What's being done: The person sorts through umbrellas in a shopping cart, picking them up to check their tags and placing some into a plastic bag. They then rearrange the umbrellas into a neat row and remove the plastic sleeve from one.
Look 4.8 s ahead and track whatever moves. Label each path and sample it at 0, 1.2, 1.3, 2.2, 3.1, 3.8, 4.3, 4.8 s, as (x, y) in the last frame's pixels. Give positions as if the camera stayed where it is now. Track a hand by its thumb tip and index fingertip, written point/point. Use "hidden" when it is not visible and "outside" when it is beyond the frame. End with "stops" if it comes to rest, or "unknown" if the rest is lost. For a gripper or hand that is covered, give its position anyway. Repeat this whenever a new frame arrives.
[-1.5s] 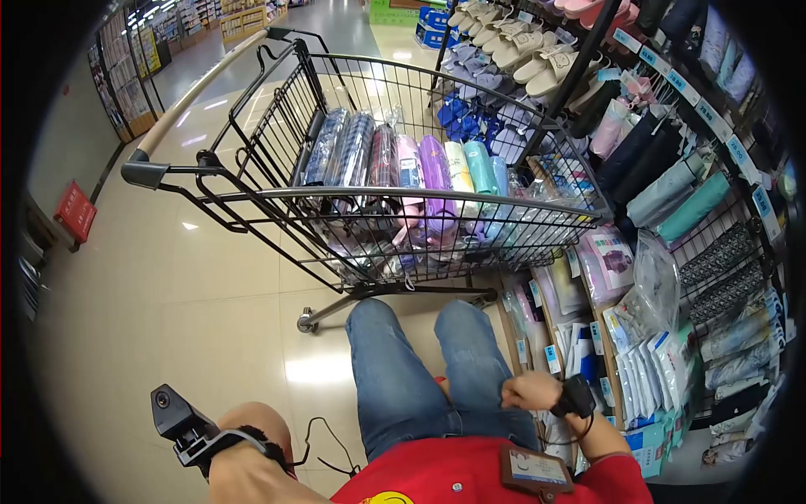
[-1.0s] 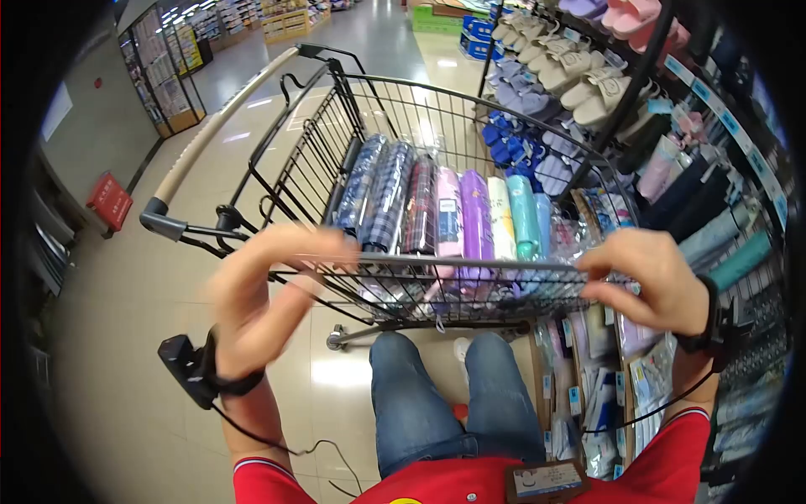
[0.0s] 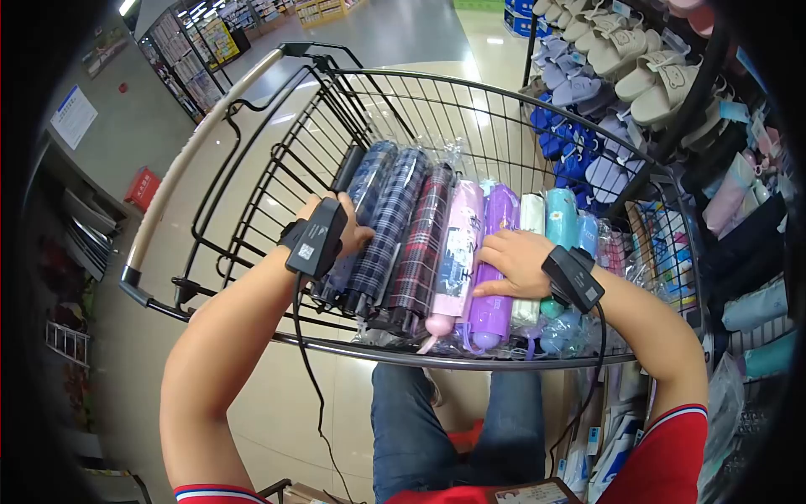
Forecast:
blue plaid umbrella in plastic sleeve: (356, 208) (356, 215) (357, 216) (358, 217) (467, 271) (564, 273) (609, 242) (609, 242)
navy and white checked umbrella: (388, 229) (388, 229) (388, 229) (389, 231) (485, 308) (534, 326) stops
pink umbrella with round handle: (456, 255) (456, 256) (457, 256) (473, 257) (498, 224) stops
purple umbrella: (495, 265) (537, 228) stops
light blue umbrella with black handle: hidden hidden hidden hidden (369, 200) (373, 209) (375, 215) (434, 231)
left hand: (371, 233)/(337, 205) (385, 235)/(353, 201) (385, 237)/(353, 203) (386, 241)/(349, 201) (436, 223)/(439, 235) (383, 268)/(353, 245) (393, 243)/(359, 214) (433, 235)/(439, 214)
right hand: (478, 295)/(483, 260) (478, 291)/(463, 275) (476, 294)/(465, 285) (513, 266)/(506, 260) (507, 277)/(448, 247) (517, 262)/(510, 254) (481, 325)/(492, 303) (488, 260)/(474, 238)

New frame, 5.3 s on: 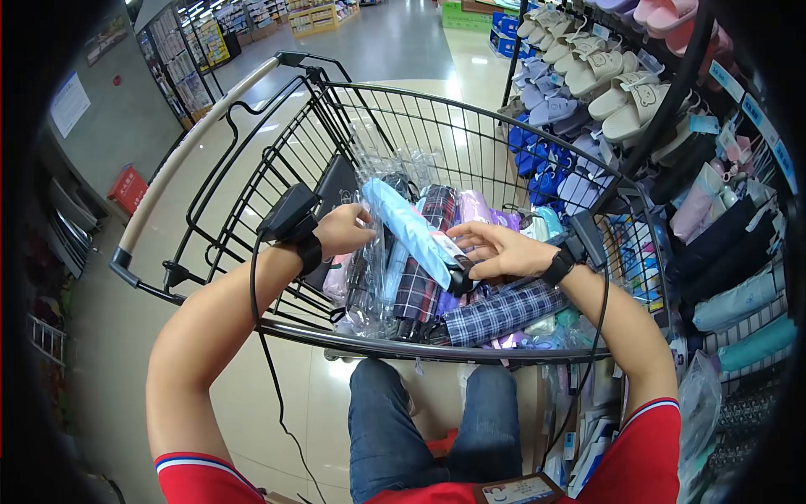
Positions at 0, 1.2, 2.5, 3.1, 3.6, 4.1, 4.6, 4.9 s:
red plaid umbrella: (424, 262) (424, 262) (424, 262) (424, 262) (424, 262) (430, 254) (439, 234) (439, 234)
light blue umbrella with black handle: (413, 232) (475, 196) (550, 234) stops
dark plaid umbrella in plastic sleeve: (373, 258) (383, 242) (478, 227) (514, 273) (511, 263) stops
pink peach-print umbrella: hidden hidden hidden hidden (397, 243) (357, 250) hidden hidden
pale pink wrapped umbrella: hidden (355, 237) (355, 237) (355, 237) (355, 237) (355, 237) (332, 248) (360, 245)
mint green fruit-print umbrella: hidden hidden (387, 234) (387, 234) (387, 234) (387, 234) (370, 278) (393, 224)
left hand: (371, 235)/(364, 222) (388, 284)/(351, 253) (415, 253)/(415, 270) (379, 288)/(348, 281) (412, 284)/(392, 274) (354, 315)/(320, 295) (358, 349)/(337, 329) (331, 340)/(326, 328)
right hand: (470, 272)/(450, 236) (503, 200)/(480, 183) (431, 291)/(417, 263) (448, 292)/(484, 288) (445, 268)/(440, 232) (441, 298)/(419, 276) (344, 258)/(337, 230) (321, 281)/(347, 258)

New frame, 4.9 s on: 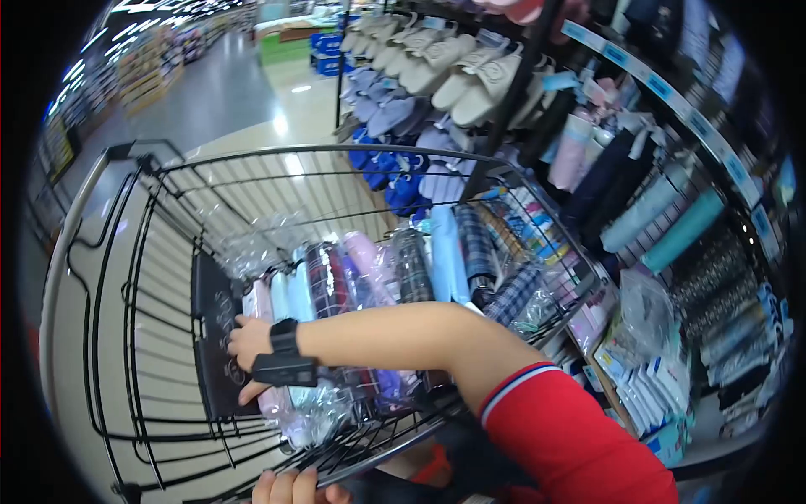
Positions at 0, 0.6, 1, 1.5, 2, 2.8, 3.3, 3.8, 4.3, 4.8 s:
red plaid umbrella: (331, 296) (331, 296) (345, 277) (364, 251) (431, 227) hidden hidden hidden hidden hidden
pink peach-print umbrella: hidden hidden hidden hidden (384, 304) (401, 328) stops
pale pink wrapped umbrella: (264, 346) (287, 352) (303, 356) (372, 382) (460, 319) (475, 271) (452, 252) stops
mint green fruit-print umbrella: (286, 309) (328, 329) (360, 342) (402, 358) (423, 322) (451, 268) (395, 253) stops
pale yellow fruit-print umbrella: hidden hidden hidden (320, 334) (320, 334) (320, 334) (320, 334) (331, 314) (333, 286) (498, 224)

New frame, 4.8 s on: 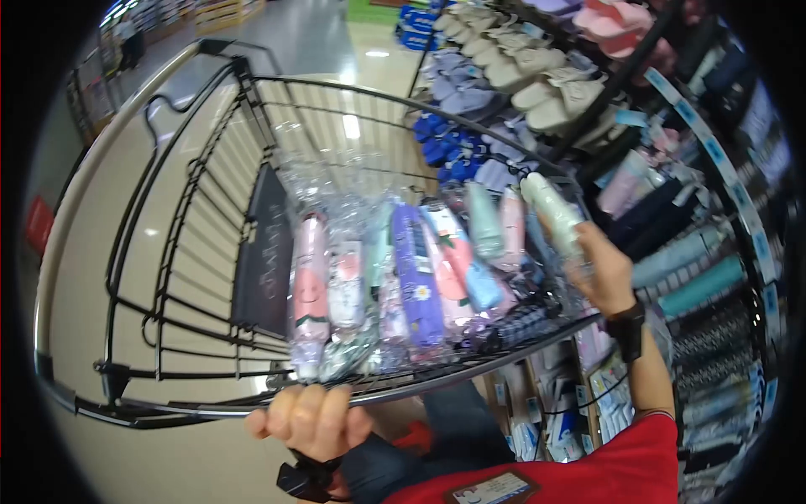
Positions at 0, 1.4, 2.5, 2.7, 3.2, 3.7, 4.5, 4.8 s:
pale yellow fruit-print umbrella: (555, 217) (555, 248) stops
pink smiling-peach umbrella in sleeve: (310, 287) (354, 256) (477, 232) stops
blue-violet patterned umbrella in sleeve: hidden hidden (338, 256) (336, 259) (342, 220) (515, 212) (508, 200) (508, 200)
lavender umbrella with white handle: hidden (308, 306) (308, 306) (308, 306) (308, 306) (308, 306) (314, 305) (328, 301)
left hand: (356, 405)/(340, 390) (358, 402)/(342, 390) (354, 405)/(348, 392) (342, 406)/(336, 396) (340, 406)/(325, 391) (352, 403)/(341, 391) (342, 399)/(343, 392) (345, 400)/(343, 391)
right hand: (574, 265)/(583, 235) (362, 272)/(341, 261) (326, 282)/(318, 275) (332, 287)/(318, 275) (352, 226)/(350, 205) (521, 257)/(511, 220) (316, 326)/(300, 322) (325, 315)/(309, 309)

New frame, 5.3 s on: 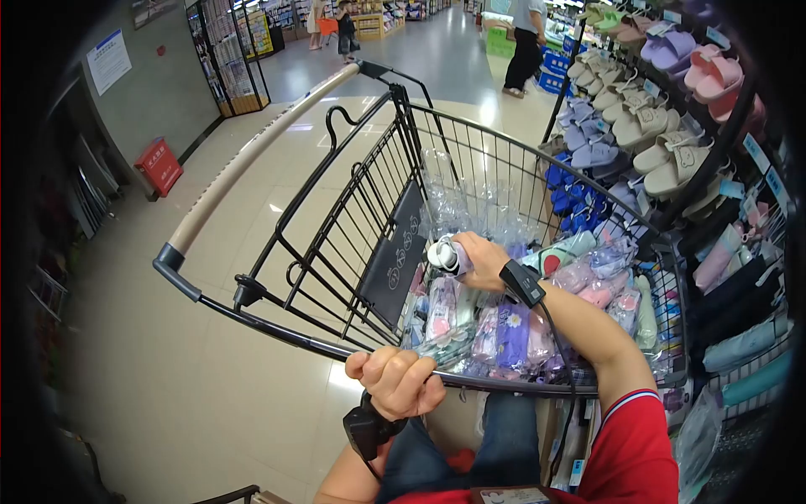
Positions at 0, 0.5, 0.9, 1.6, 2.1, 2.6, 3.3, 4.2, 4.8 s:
lavender umbrella with white handle: (453, 257) (467, 242) (478, 335) (464, 340) (469, 319) (450, 340) (399, 374) outside (434, 469)
left hand: (432, 372)/(428, 366) (433, 370)/(429, 362) (459, 338)/(457, 325) (350, 312)/(361, 308) (438, 327)/(429, 310) (390, 316)/(393, 310) (215, 367)/(201, 330) unknown
right hand: (456, 273)/(451, 243) (468, 264)/(464, 227) (483, 350)/(471, 308) (474, 360)/(472, 318) (482, 344)/(489, 303) (471, 366)/(466, 316) (647, 328)/(654, 293) outside/(477, 500) (548, 485)/(542, 464)

